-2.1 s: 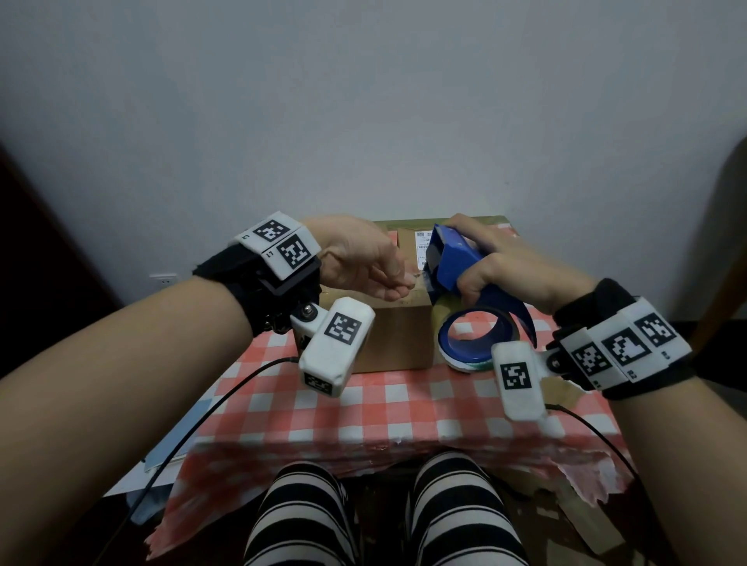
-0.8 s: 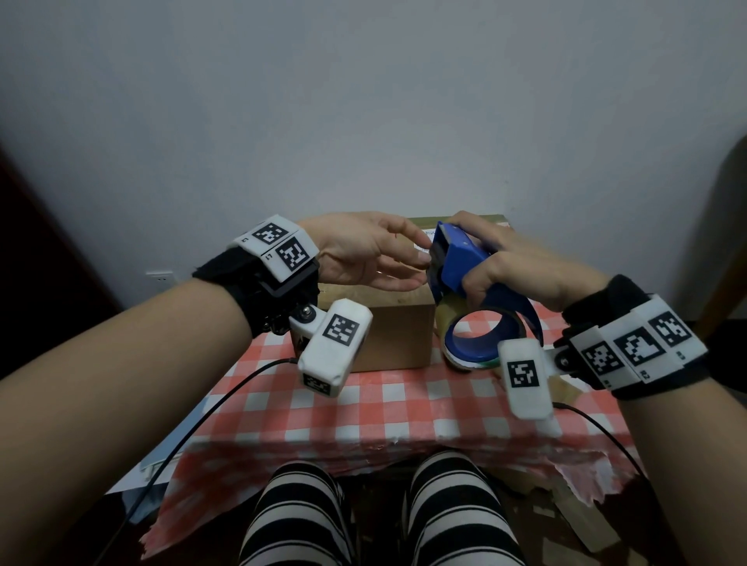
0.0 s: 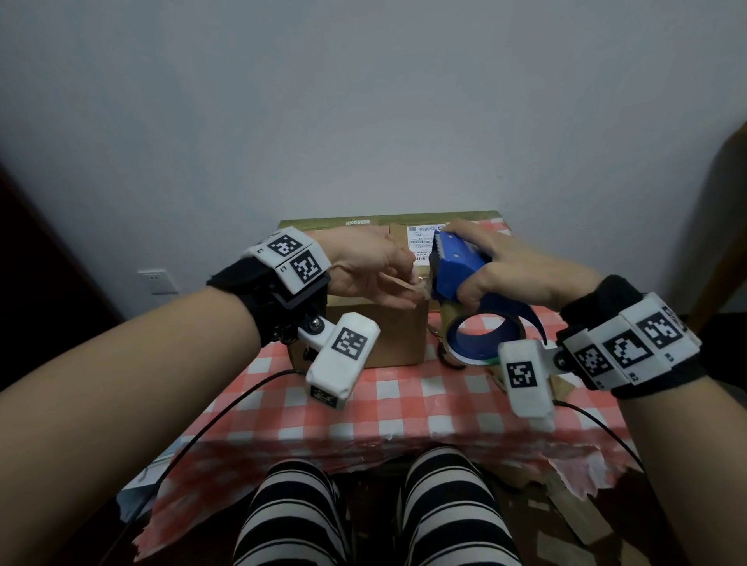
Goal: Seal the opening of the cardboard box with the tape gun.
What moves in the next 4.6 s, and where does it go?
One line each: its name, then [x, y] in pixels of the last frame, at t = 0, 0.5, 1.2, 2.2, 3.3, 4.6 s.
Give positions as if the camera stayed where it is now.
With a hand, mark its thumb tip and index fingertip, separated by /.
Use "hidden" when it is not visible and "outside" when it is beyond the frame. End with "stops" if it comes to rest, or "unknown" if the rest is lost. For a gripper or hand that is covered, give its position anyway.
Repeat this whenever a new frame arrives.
blue tape gun: [472, 293] [453, 269] [460, 221] [455, 226] [447, 249] [461, 253]
left hand: [406, 279]/[414, 265] [410, 242]/[415, 230] [414, 216]/[427, 208] [399, 230]/[406, 229] [398, 262]/[414, 245] [383, 269]/[416, 259]
right hand: [461, 306]/[435, 256] [442, 295]/[436, 221] [480, 234]/[476, 232] [475, 240]/[495, 188] [469, 262]/[445, 217] [470, 282]/[453, 220]

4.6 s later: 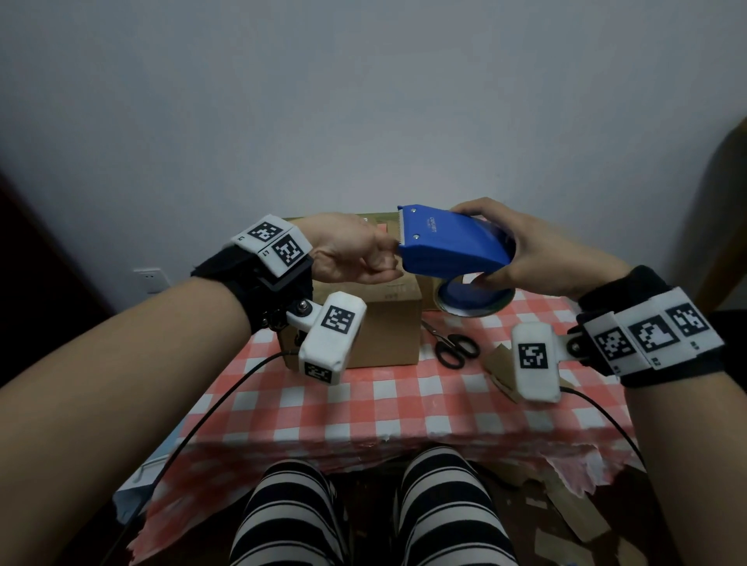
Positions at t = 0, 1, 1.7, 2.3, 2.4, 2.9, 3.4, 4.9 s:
blue tape gun: [459, 252] [468, 258] [469, 260] [471, 260] [470, 259] [467, 258] [472, 269] [472, 264]
left hand: [379, 269]/[413, 257] [400, 256]/[403, 256] [395, 268]/[408, 249] [404, 261]/[408, 254] [402, 265]/[408, 254] [389, 275]/[393, 265] [399, 261]/[414, 255] [397, 243]/[412, 251]
right hand: [468, 281]/[450, 219] [479, 286]/[462, 224] [482, 289]/[461, 227] [485, 290]/[462, 228] [485, 290]/[462, 228] [481, 287]/[460, 229] [485, 301]/[460, 241] [487, 300]/[461, 234]

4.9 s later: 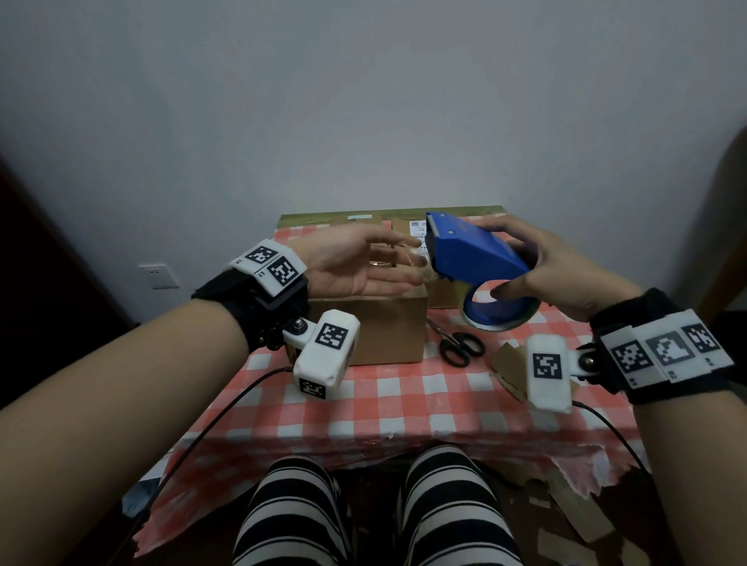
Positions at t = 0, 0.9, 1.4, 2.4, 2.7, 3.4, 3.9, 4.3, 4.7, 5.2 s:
blue tape gun: [479, 261] [468, 264] [454, 258] [477, 231] [482, 231] [484, 239] [485, 226] [477, 225] [470, 241] [484, 245]
left hand: [403, 240]/[418, 247] [403, 265]/[404, 262] [388, 261]/[403, 255] [420, 259]/[424, 216] [430, 253]/[434, 210] [451, 245]/[465, 206] [452, 233]/[463, 196] [435, 257]/[435, 241] [430, 274]/[441, 265] [426, 279]/[445, 260]
right hand: [494, 297]/[468, 231] [480, 295]/[452, 232] [473, 275]/[465, 222] [529, 178]/[498, 213] [542, 173]/[502, 229] [510, 206]/[501, 234] [513, 188]/[473, 221] [473, 207]/[467, 211] [466, 221]/[459, 222] [486, 217]/[477, 223]

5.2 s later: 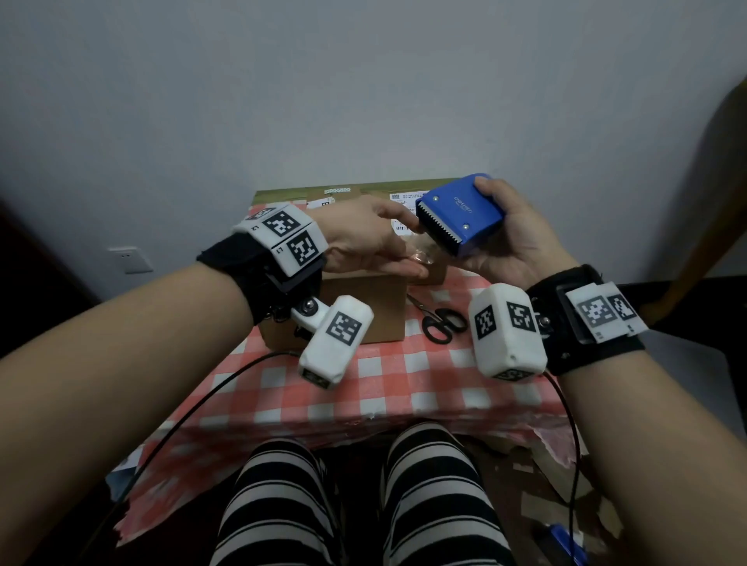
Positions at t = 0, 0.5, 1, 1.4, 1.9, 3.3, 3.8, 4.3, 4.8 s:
blue tape gun: [465, 216] [469, 217] [469, 210] [468, 210] [462, 210] [429, 239] stops
left hand: [404, 254]/[424, 233] [407, 254]/[426, 235] [415, 243]/[413, 234] [413, 249]/[424, 250] [385, 227]/[392, 231] [354, 281]/[352, 279] stops
right hand: [466, 186]/[458, 192] [475, 186]/[471, 188] [470, 182]/[468, 186] [470, 178]/[455, 186] [459, 186]/[454, 190] [422, 219]/[431, 220] [419, 220]/[428, 219] [427, 218]/[435, 218] [430, 217]/[431, 220]

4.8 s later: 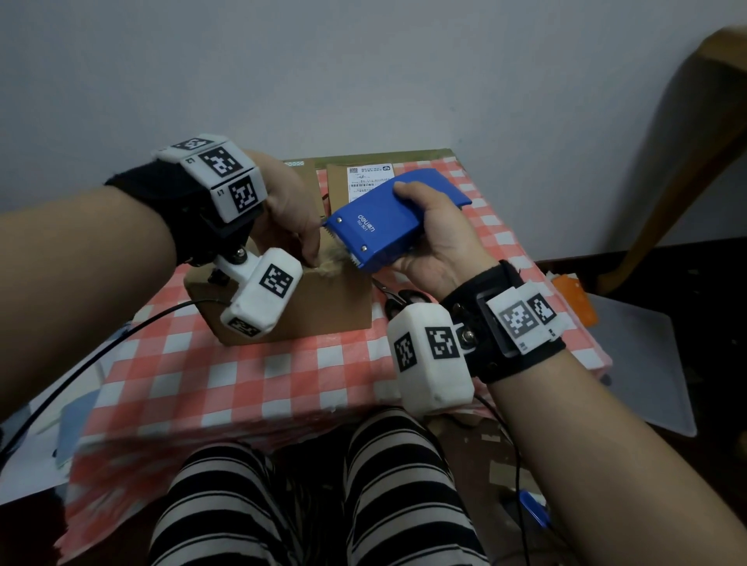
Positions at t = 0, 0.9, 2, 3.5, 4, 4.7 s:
blue tape gun: [390, 218] [385, 200] [383, 191] [367, 189] [360, 194] [352, 188]
left hand: [301, 267]/[303, 265] [323, 278]/[313, 274] [329, 238]/[319, 249] [326, 277]/[310, 256] [328, 288]/[311, 220] [324, 281]/[311, 226]
right hand: [387, 191]/[390, 194] [370, 163]/[378, 168] [368, 149]/[372, 155] [348, 155]/[350, 160] [342, 158]/[344, 162] [334, 153]/[335, 158]

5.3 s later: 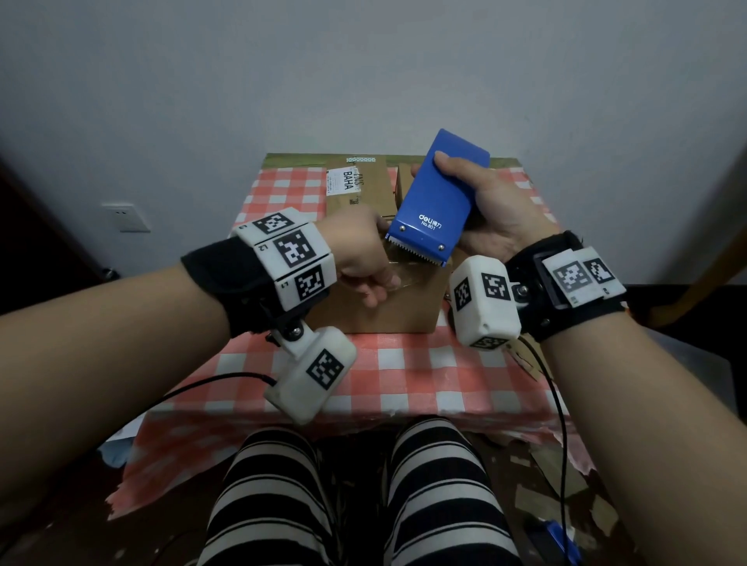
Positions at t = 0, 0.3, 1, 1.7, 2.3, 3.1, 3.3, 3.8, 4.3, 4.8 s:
blue tape gun: [439, 197] [441, 199] [442, 203] [442, 212] [438, 214] [445, 208] [445, 210] [447, 207] [450, 199] [454, 186]
left hand: [393, 279]/[386, 227] [394, 282]/[388, 232] [419, 287]/[400, 227] [430, 295]/[414, 232] [423, 300]/[423, 235] [390, 301]/[416, 242] [390, 303]/[415, 242] [388, 305]/[411, 246] [390, 302]/[414, 241] [392, 306]/[417, 238]
right hand: [432, 158]/[421, 167] [433, 162]/[423, 170] [436, 167]/[431, 173] [431, 177]/[428, 184] [408, 201]/[412, 199] [419, 189]/[421, 185] [420, 190]/[420, 187] [438, 162]/[438, 172] [440, 155]/[445, 162] [438, 143]/[444, 145]

